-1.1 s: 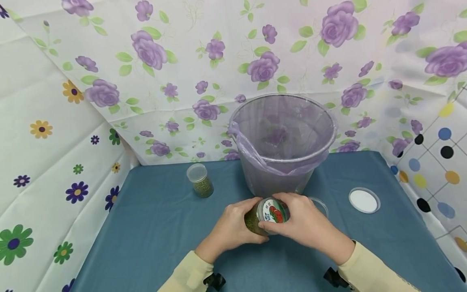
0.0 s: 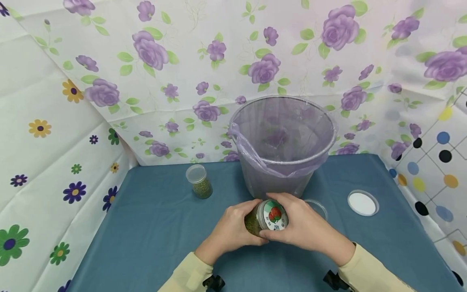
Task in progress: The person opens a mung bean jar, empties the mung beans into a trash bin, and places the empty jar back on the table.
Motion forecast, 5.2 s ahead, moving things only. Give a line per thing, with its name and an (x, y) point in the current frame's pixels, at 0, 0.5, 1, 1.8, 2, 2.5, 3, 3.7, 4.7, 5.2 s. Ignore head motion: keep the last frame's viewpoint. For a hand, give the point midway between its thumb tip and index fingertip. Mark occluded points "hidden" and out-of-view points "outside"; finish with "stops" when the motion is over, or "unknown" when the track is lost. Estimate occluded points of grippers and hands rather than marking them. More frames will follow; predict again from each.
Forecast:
jar lid with red and green label: (274, 216) (274, 217) (274, 215) (274, 216) (275, 217) (274, 217) (275, 219) (279, 214) (327, 186) (337, 185)
right hand: (261, 210) (260, 214) (261, 213) (262, 213) (262, 214) (261, 214) (263, 216) (268, 211) (316, 182) (327, 180)

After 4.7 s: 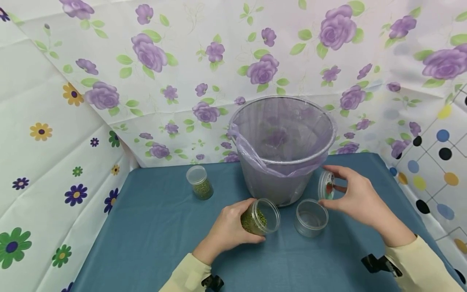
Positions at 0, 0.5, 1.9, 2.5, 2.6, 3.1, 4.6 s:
clear plastic mung bean jar: (260, 218) (259, 218) (259, 218) (258, 217) (258, 217) (254, 217) (240, 205)
jar lid with red and green label: (327, 186) (337, 184) (337, 201) (334, 205) stops
left hand: (260, 218) (259, 218) (259, 218) (257, 218) (257, 217) (254, 216) (242, 205)
right hand: (315, 182) (327, 179) (331, 198) (329, 210) (329, 211) (332, 212) (328, 119)

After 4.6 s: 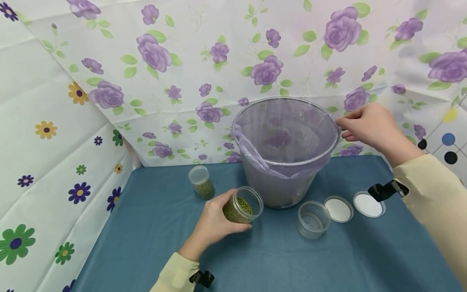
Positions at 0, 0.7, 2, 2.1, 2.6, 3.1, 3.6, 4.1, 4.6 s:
clear plastic mung bean jar: (242, 206) (227, 194) (219, 109) (222, 108) (230, 107) (233, 109) stops
left hand: (244, 206) (229, 193) (218, 112) (219, 110) (226, 110) (228, 112) (230, 113) stops

